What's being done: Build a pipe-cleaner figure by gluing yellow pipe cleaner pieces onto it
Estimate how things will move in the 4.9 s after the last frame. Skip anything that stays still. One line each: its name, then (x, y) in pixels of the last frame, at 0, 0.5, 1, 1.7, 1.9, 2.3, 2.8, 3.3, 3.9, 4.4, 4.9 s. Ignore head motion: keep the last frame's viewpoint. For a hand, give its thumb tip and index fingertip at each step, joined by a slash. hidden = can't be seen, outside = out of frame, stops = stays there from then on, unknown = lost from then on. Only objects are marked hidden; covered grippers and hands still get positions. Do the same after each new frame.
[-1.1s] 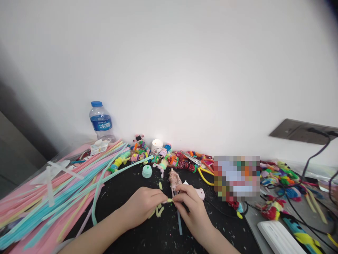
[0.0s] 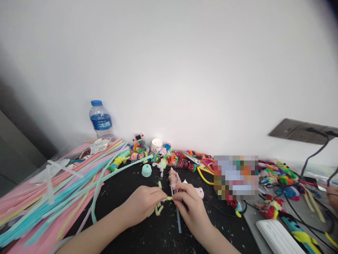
short yellow pipe cleaner piece: (168, 198) (169, 197) (169, 197) (161, 180) (160, 182) (158, 185) stops
short yellow pipe cleaner piece: hidden hidden hidden (153, 194) (153, 194) (153, 194) (154, 194) (159, 192) (167, 200) (168, 199) (169, 194)
left hand: (160, 199)/(167, 201) (162, 198)/(168, 199) (163, 196)/(167, 196) (154, 180)/(158, 180) (155, 181)/(158, 182) (153, 179)/(160, 177) (154, 188)/(152, 189) (158, 189)/(154, 193) (165, 199)/(167, 200) (164, 196)/(169, 202) (165, 193)/(168, 197)
right hand: (177, 199)/(173, 201) (177, 198)/(172, 198) (177, 198)/(173, 199) (179, 197)/(174, 197) (180, 196)/(175, 197) (180, 196)/(175, 197) (184, 195)/(181, 200) (185, 195)/(180, 196) (176, 204)/(169, 202) (177, 201)/(170, 202) (179, 199)/(172, 199)

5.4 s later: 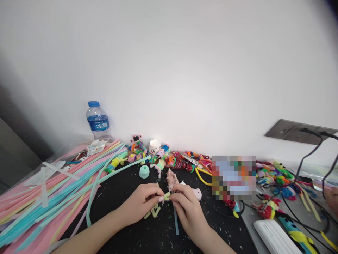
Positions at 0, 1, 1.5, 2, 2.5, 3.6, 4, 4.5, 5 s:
pink hot glue gun: (173, 183) (173, 183) (175, 188) (178, 192) (178, 192) (180, 190) (178, 192) (181, 188) (178, 192)
short yellow pipe cleaner piece: (166, 196) (164, 191) (157, 177) stops
left hand: (163, 196)/(164, 202) (160, 191)/(160, 198) (153, 180)/(154, 183) stops
right hand: (176, 201)/(169, 201) (182, 200)/(173, 190) (187, 197)/(180, 182) (178, 198)/(176, 196) (177, 197)/(176, 196) (178, 195)/(178, 194) (177, 197)/(176, 197) (179, 193)/(179, 194) (178, 197)/(177, 195)

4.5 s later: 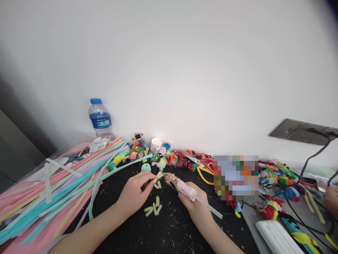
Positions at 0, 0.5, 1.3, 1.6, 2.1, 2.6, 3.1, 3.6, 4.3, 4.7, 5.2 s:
pink hot glue gun: (182, 187) (179, 191) (174, 190) (172, 185) stops
short yellow pipe cleaner piece: (160, 176) (159, 177) (161, 180) (166, 197) stops
left hand: (153, 180)/(157, 181) (154, 180)/(158, 182) (158, 182)/(157, 187) (164, 197)/(162, 203) (163, 201)/(163, 207) (163, 201)/(163, 206) (163, 203)/(165, 204) (163, 201)/(166, 205) (163, 201)/(166, 207) (163, 197)/(166, 203) (163, 198)/(167, 204)
right hand: (180, 192)/(180, 193) (179, 195)/(178, 194) (189, 199)/(180, 181) (176, 203)/(169, 189) (175, 204)/(167, 196) (175, 202)/(167, 196) (176, 201)/(168, 198) (175, 202)/(168, 199) (175, 203)/(168, 201) (175, 201)/(169, 195) (176, 200)/(168, 198)

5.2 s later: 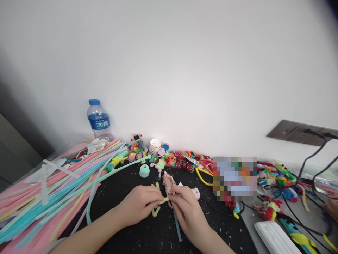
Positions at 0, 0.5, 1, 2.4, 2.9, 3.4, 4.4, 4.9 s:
short yellow pipe cleaner piece: (166, 200) (166, 198) (165, 200) (167, 197) (166, 193) (156, 180) stops
short yellow pipe cleaner piece: (156, 202) (156, 202) (156, 202) (156, 202) (156, 202) (156, 202) (160, 196) (166, 200)
left hand: (162, 200)/(166, 205) (161, 199)/(165, 204) (162, 199)/(166, 206) (161, 197)/(167, 198) (160, 193)/(165, 195) (149, 177)/(158, 173) (160, 192)/(157, 193) (161, 189)/(164, 191)
right hand: (175, 201)/(166, 199) (176, 201)/(167, 197) (175, 201)/(167, 201) (177, 201)/(170, 198) (177, 202)/(171, 195) (182, 198)/(174, 193) (178, 200)/(171, 196) (174, 203)/(167, 205)

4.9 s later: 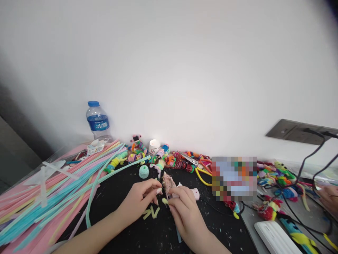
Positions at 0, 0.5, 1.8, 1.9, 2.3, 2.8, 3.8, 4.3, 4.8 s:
pink hot glue gun: (169, 186) (169, 186) (169, 186) (169, 186) (169, 186) (172, 192) (179, 192) stops
short yellow pipe cleaner piece: (165, 201) (165, 201) (166, 205) (166, 205) (164, 194) (154, 175) (157, 179) stops
left hand: (160, 189)/(163, 191) (163, 200)/(163, 207) (165, 203)/(164, 209) (165, 204)/(164, 210) (163, 197)/(160, 203) (153, 179)/(151, 185) (155, 183)/(155, 190) stops
right hand: (173, 204)/(166, 206) (173, 204)/(167, 207) (178, 204)/(169, 205) (178, 205)/(170, 205) (184, 199)/(173, 189) (187, 202)/(177, 184) (178, 199)/(180, 202) stops

